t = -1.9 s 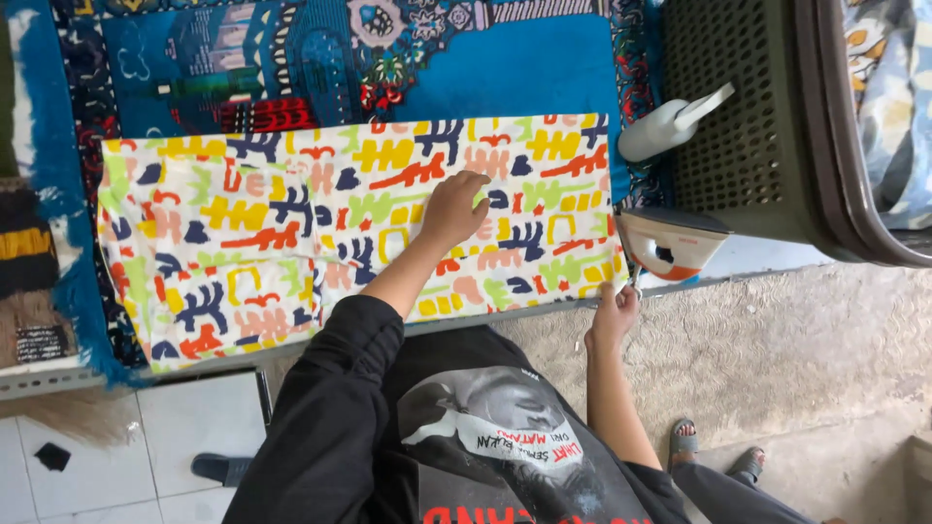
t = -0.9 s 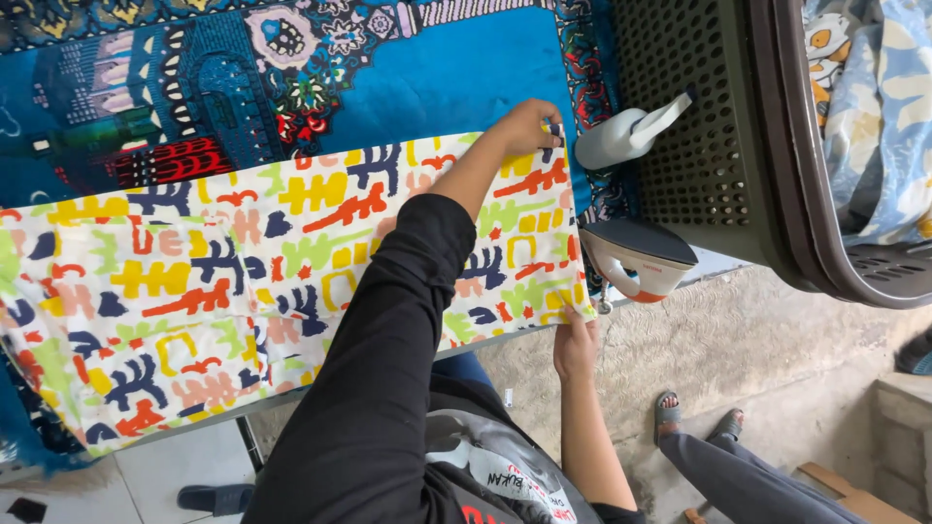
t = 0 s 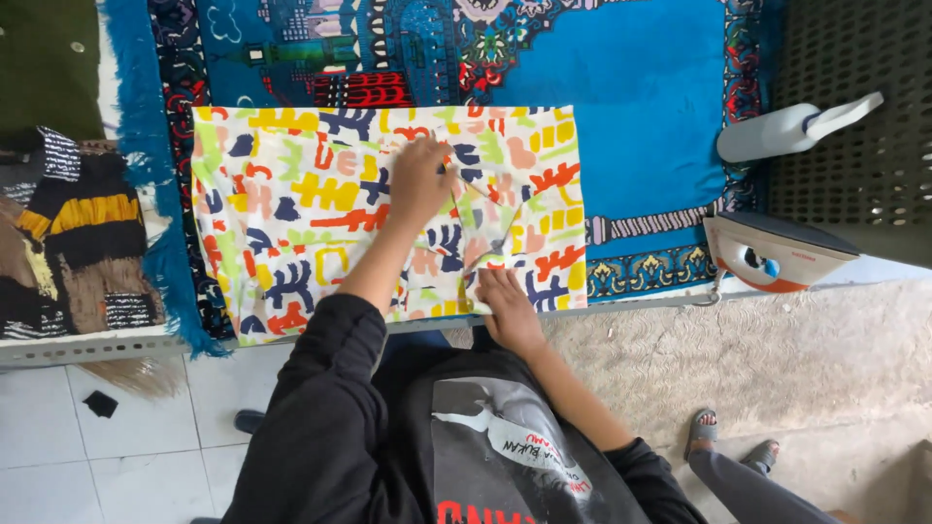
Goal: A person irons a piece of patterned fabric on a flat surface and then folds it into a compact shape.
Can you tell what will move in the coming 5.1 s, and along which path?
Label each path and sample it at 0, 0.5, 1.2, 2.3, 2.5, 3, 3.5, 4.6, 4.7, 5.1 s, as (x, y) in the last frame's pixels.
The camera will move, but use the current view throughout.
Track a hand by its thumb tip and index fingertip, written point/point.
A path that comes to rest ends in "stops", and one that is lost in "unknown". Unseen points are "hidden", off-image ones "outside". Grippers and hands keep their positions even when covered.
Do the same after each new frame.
left hand: (457, 168)/(454, 152) (496, 241)/(493, 236) (498, 231)/(494, 230) (467, 200)/(463, 198) (491, 222)/(477, 203) (459, 192)/(453, 171) (452, 145)/(447, 139) (475, 194)/(467, 187) (472, 195)/(464, 189) (467, 190)/(460, 181)
right hand: (483, 307)/(479, 296) (474, 311)/(470, 299) (472, 308)/(460, 294) (536, 289)/(562, 260) (511, 297)/(536, 262) (463, 315)/(461, 281) (568, 135)/(574, 105) (557, 234)/(574, 207) (534, 252)/(554, 222) (484, 303)/(484, 293)

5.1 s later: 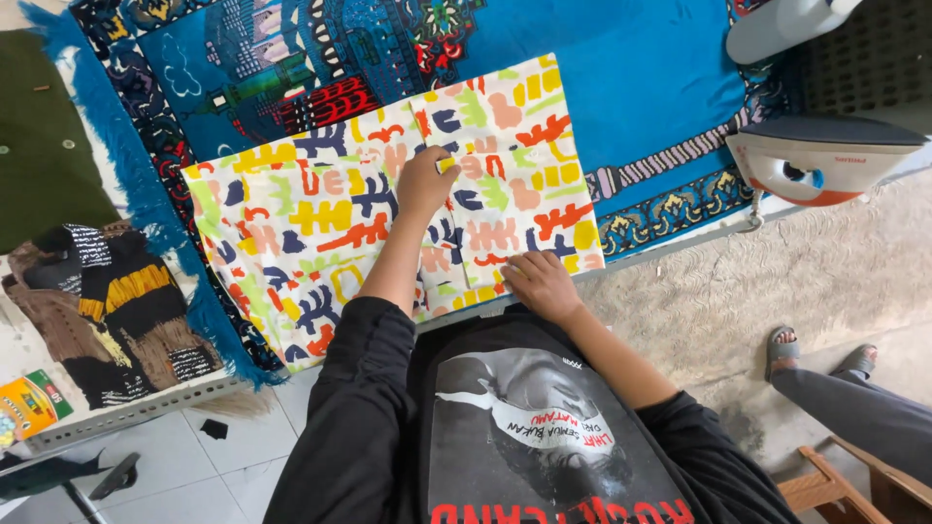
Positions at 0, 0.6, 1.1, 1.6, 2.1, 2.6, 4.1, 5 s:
left hand: (457, 168)/(449, 160) (453, 177)/(445, 172) (505, 193)/(504, 159) (503, 199)/(476, 161) (508, 259)/(480, 224) (499, 280)/(485, 247) (476, 184)/(477, 174) (483, 191)/(489, 177)
right hand: (502, 279)/(501, 269) (509, 296)/(504, 280) (553, 217)/(577, 190) (542, 183)/(558, 141) (545, 238)/(561, 191) (581, 247)/(595, 200) (551, 240)/(553, 197) (548, 241)/(552, 198)

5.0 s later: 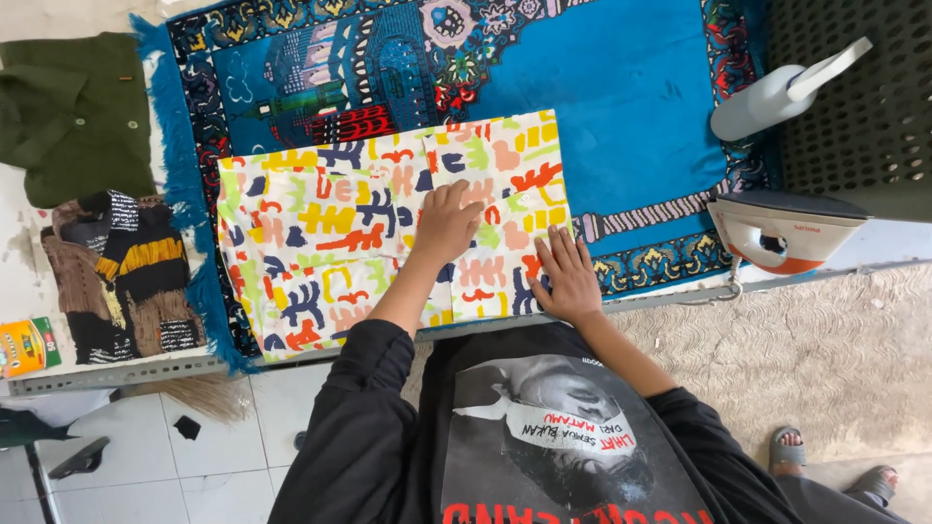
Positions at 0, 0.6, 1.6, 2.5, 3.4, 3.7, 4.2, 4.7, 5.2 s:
white garment with colorful abstract pattern: (396, 233) (398, 231) (389, 228) (393, 213) (394, 229) (396, 234) (395, 235) (383, 232) (375, 234)
left hand: (472, 222)/(479, 211) (489, 216)/(480, 195) (442, 146)/(434, 127) (445, 135)/(442, 118) (490, 304)/(496, 277) (491, 326)/(486, 289) (394, 347)/(394, 324) (273, 347)/(241, 342) (290, 290)/(261, 272)
right hand: (526, 278)/(534, 238) (527, 277)/(535, 237) (550, 147)/(556, 125) (547, 128)/(550, 103) (540, 306)/(542, 263) (541, 319)/(541, 275) (549, 310)/(543, 272) (528, 308)/(534, 276) (439, 222)/(465, 215)

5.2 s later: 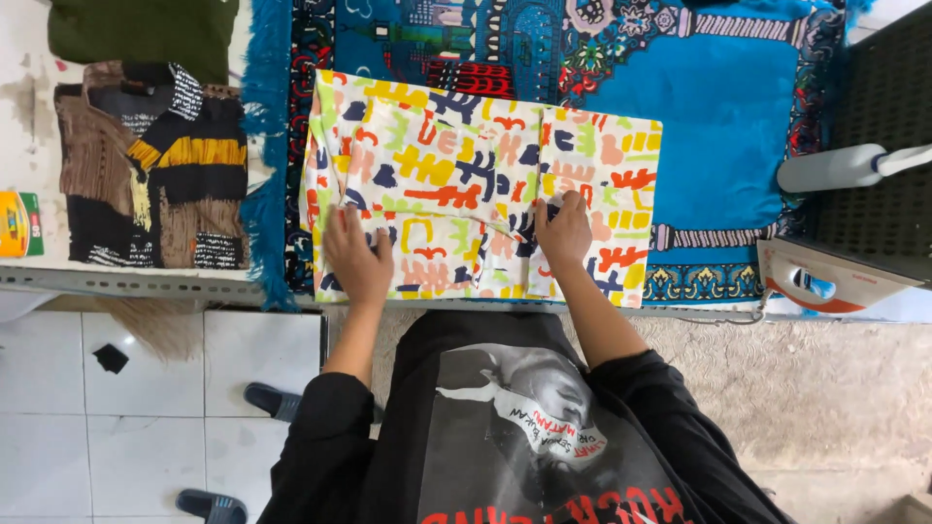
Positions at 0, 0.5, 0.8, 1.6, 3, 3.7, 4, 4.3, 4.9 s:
white garment with colorful abstract pattern: (481, 196) (476, 194) (476, 194) (526, 200) (534, 204) (533, 203) (539, 199) (546, 190) (538, 189)
left hand: (382, 231)/(356, 206) (350, 232)/(303, 207) (341, 226)/(301, 207) (348, 272)/(317, 294) (327, 274)/(317, 273) (385, 209)/(388, 189) (377, 189)/(378, 179) (377, 106)/(374, 96) (384, 212)/(380, 188)
right hand: (538, 200)/(563, 199) (546, 189)/(557, 190) (636, 194)/(639, 192) (716, 300)/(750, 288) (699, 216)/(706, 203) (713, 238)/(715, 231) (754, 168)/(754, 168) (764, 110)/(771, 101) (710, 226)/(704, 217)

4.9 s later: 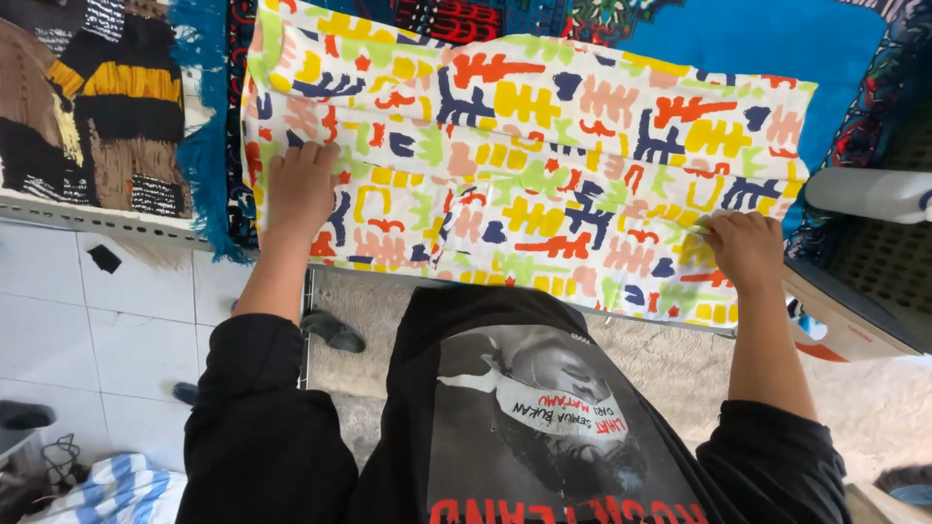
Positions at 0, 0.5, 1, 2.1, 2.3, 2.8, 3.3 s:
left hand: (336, 176)/(334, 147) (306, 147)/(296, 149) (305, 96)/(297, 69) (262, 221)/(260, 220) (257, 226)/(259, 225) (259, 224)/(264, 224) (264, 223)/(265, 222)
right hand: (708, 234)/(706, 221) (747, 214)/(751, 223) (752, 182)/(771, 160) (745, 298)/(748, 297) (735, 299)/(742, 302) (737, 305)/(739, 306) (706, 299)/(745, 297)

